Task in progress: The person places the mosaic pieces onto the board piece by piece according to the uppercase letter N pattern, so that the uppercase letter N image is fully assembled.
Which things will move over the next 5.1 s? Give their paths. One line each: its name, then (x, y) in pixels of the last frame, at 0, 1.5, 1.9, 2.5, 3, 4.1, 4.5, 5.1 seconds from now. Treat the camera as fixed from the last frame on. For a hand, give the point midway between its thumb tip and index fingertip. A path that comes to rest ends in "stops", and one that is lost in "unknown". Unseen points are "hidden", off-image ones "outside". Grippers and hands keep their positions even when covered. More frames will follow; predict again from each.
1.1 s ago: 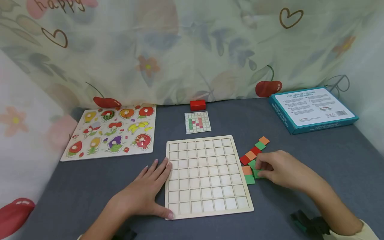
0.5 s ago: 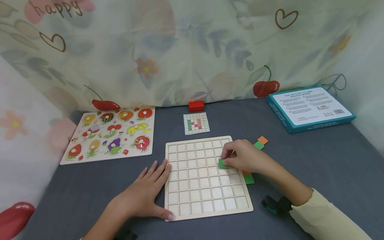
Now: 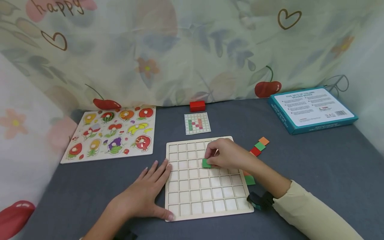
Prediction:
green square tile: (206, 163) (182, 165) stops
green square tile: (254, 166) (254, 166) (254, 166) (254, 166) (254, 167) (245, 164) (230, 162) (207, 164)
right hand: (207, 161) (184, 163) (185, 170) (233, 161) (251, 166) (242, 161) (230, 159) (209, 162)

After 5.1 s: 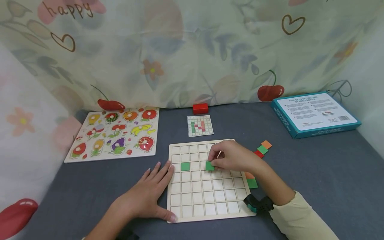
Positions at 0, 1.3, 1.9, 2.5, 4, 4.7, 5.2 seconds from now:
green square tile: (210, 166) (185, 175) stops
green square tile: (253, 183) (253, 183) (253, 183) hidden (262, 181) (261, 179) (243, 171)
right hand: (211, 163) (187, 170) (187, 172) (200, 171) (257, 173) (257, 176) (241, 167)

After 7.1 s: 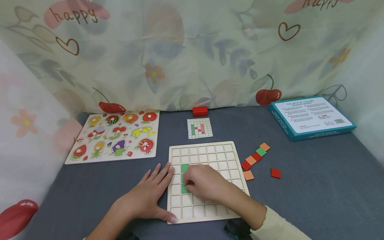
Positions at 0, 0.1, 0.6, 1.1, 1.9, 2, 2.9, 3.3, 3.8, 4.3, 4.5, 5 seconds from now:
green square tile: (261, 152) (261, 152) (261, 152) (261, 152) (267, 158) (266, 155) (222, 171) (199, 187) (185, 199) stops
right hand: (188, 186) (188, 188) (219, 165) (259, 151) (262, 155) (262, 153) (221, 168) (199, 184) (187, 194) (188, 195) (188, 195) (193, 196)

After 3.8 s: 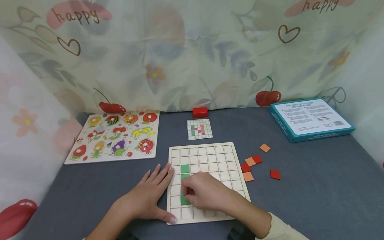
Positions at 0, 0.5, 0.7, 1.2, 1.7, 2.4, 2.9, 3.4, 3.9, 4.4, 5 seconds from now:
red square tile: (245, 168) (245, 168) (245, 168) (245, 168) (245, 168) (245, 167) (246, 168) (245, 168) (236, 168) (215, 172) (196, 177)
right hand: (187, 194) (188, 195) (188, 196) (193, 196) (228, 171) (243, 167) (245, 166) (243, 165) (234, 165) (215, 168) (196, 172)

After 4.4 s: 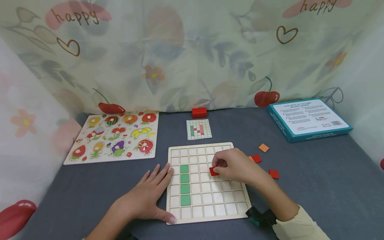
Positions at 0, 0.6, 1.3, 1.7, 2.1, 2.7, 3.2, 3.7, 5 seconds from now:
red square tile: (214, 171) (196, 177) stops
red square tile: (256, 159) (256, 159) (256, 159) (256, 159) (256, 159) (258, 160) (257, 160) (239, 165) (205, 187)
right hand: (214, 168) (195, 172) (197, 178) (215, 173) (244, 157) (252, 161) (253, 157) (238, 162) (207, 186)

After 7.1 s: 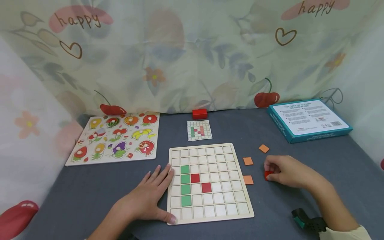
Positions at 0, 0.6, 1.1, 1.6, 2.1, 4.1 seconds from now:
red square tile: (269, 175) (256, 177) (235, 187) (219, 197) stops
orange square tile: (248, 180) (248, 180) hidden hidden hidden (245, 169)
right hand: (262, 174) (252, 173) (233, 183) (218, 193) (222, 193) (241, 167)

